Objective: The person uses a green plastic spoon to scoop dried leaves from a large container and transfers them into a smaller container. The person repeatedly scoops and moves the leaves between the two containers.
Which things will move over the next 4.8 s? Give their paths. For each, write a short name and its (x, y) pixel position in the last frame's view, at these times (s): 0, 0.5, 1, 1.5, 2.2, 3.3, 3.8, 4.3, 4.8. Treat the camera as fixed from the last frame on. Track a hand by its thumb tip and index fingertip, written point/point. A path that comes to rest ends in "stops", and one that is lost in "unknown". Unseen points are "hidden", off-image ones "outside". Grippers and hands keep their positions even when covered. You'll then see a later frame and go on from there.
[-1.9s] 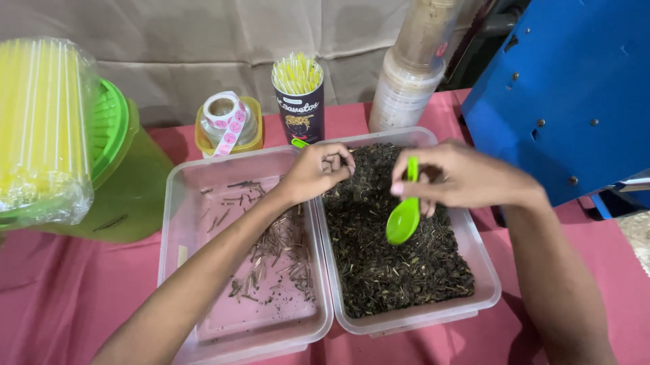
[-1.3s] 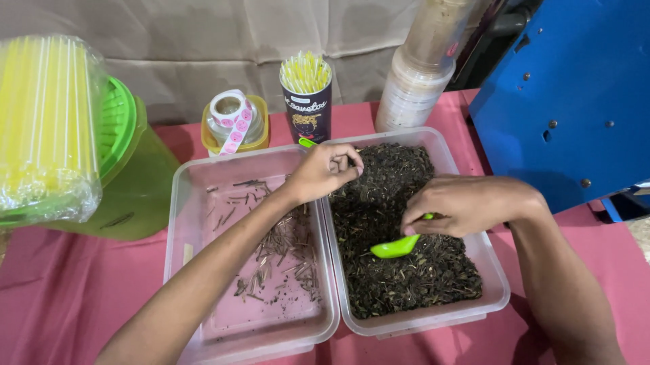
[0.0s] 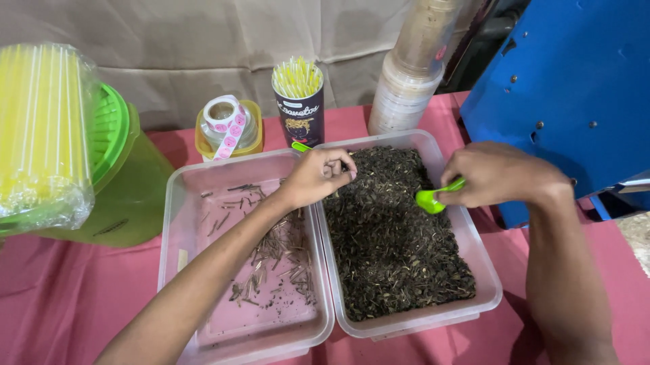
green plastic spoon: (437, 197) (410, 232) (419, 187) (417, 168) (407, 170) (382, 176) (393, 147) (390, 151) (390, 153)
left hand: (355, 177)/(356, 176) (353, 178)/(356, 177) (358, 183)/(361, 181) (358, 182)/(365, 170) (356, 189)/(362, 182) (353, 184)/(364, 172) (355, 176)/(367, 153) (354, 175)/(367, 161) (353, 178)/(364, 169)
right hand: (437, 201)/(449, 205) (414, 234)/(424, 234) (425, 190)/(433, 191) (424, 169)/(424, 156) (412, 165)/(411, 161) (387, 162)/(385, 162) (405, 125)/(406, 134) (399, 133)/(399, 141) (398, 133)/(399, 141)

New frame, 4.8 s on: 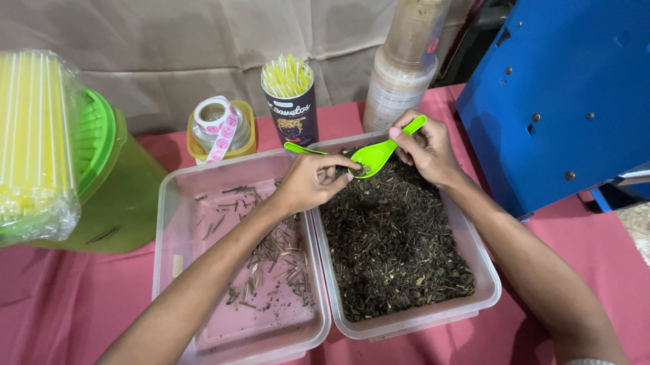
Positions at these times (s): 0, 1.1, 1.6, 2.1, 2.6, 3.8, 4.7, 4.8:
green plastic spoon: (384, 150) (391, 156) (393, 152) (397, 155) (388, 165) (385, 152) stops
left hand: (348, 177)/(359, 168) (347, 163)/(351, 159) (347, 166)/(353, 160) (354, 172)/(361, 162) (352, 187)/(359, 179) (348, 175)/(355, 165) (352, 186)/(359, 176) (351, 185)/(358, 176)
right hand: (392, 130)/(393, 138) (382, 154)/(387, 158) (400, 134)/(396, 133) (402, 125)/(399, 121) (383, 137)/(378, 131) (393, 127)/(391, 129) stops

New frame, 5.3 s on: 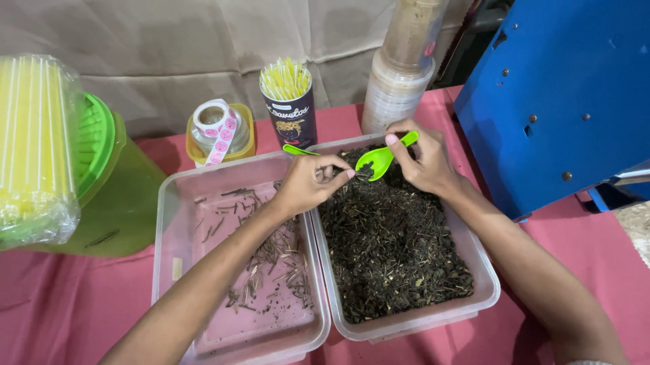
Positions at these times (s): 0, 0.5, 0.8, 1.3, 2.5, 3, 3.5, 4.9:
green plastic spoon: (385, 156) (388, 144) (387, 166) (395, 147) (392, 151) (390, 155) (402, 153) (408, 136)
right hand: (389, 135)/(387, 135) (387, 145)/(390, 148) (381, 143)/(375, 142) (405, 129)/(400, 126) (399, 126)/(392, 116) (399, 138)/(393, 129) (411, 128)/(406, 121) (407, 149)/(411, 144)

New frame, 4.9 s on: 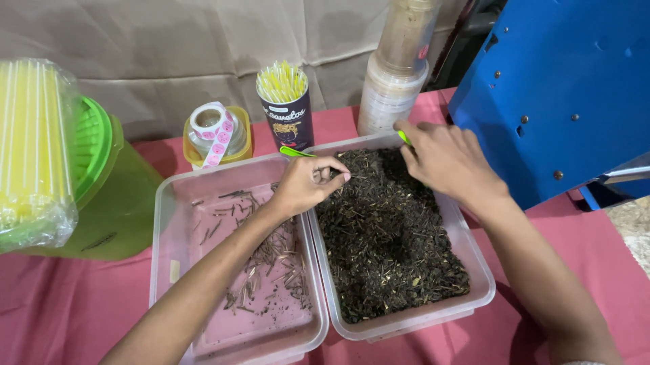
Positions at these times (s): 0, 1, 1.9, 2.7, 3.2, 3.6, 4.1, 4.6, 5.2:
green plastic spoon: (403, 137) (396, 156) (404, 163) (384, 143) (380, 156) (379, 155) (382, 151) (382, 152) (392, 147)
right hand: (403, 149)/(406, 144) (397, 143)/(401, 139) (394, 163)/(402, 167) (384, 140)/(393, 145) (384, 142)/(382, 145) (389, 131)/(385, 140) (390, 124)/(384, 133) (389, 123)/(385, 133) (400, 120)/(396, 128)

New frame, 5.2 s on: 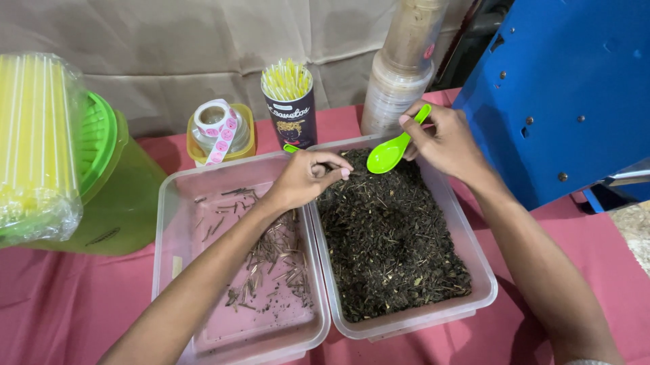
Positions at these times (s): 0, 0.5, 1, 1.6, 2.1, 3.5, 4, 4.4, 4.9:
green plastic spoon: (396, 147) (401, 147) (407, 156) (402, 183) (403, 179) (363, 168) (309, 184) (323, 166) (347, 175)
small dried twig: (350, 171) (352, 180) (352, 181) (353, 181) (354, 175) (343, 189) hidden hidden hidden
left hand: (345, 176)/(353, 168) (345, 182)/(353, 174) (345, 182)/(355, 174) (347, 180)/(353, 174) (347, 176)/(354, 170) (334, 191)/(341, 185) (274, 201)/(286, 197) (300, 187)/(306, 179) (311, 180)/(309, 180)
right hand: (404, 120)/(400, 127) (409, 124)/(404, 128) (411, 127)/(405, 124) (396, 159)/(389, 158) (400, 157)/(392, 156) (370, 145)/(361, 141) (313, 166)/(305, 164) (327, 163)/(321, 156) (365, 177)/(343, 171)

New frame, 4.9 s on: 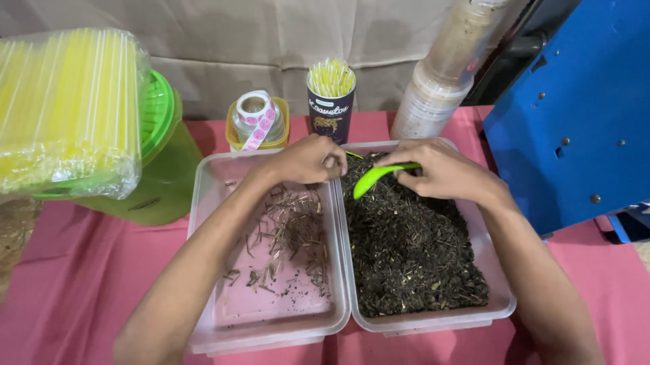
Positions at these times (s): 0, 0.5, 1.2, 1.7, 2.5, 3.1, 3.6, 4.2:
green plastic spoon: (380, 173) (387, 180) (390, 204) (390, 157) (421, 154) (410, 157) (428, 148) (429, 156)
left hand: (341, 176)/(339, 176) (344, 168)/(342, 171) (345, 169)/(349, 173) (345, 177)/(343, 168) (353, 183)/(355, 176) (367, 195)/(373, 194) (371, 181)/(372, 181) (376, 176)/(371, 173)
right hand: (397, 178)/(377, 170) (398, 177)/(373, 175) (395, 204)/(377, 198) (399, 169)/(382, 151) (435, 159)/(429, 155) (414, 135)/(421, 142) (432, 122)/(446, 132) (422, 165)/(436, 171)

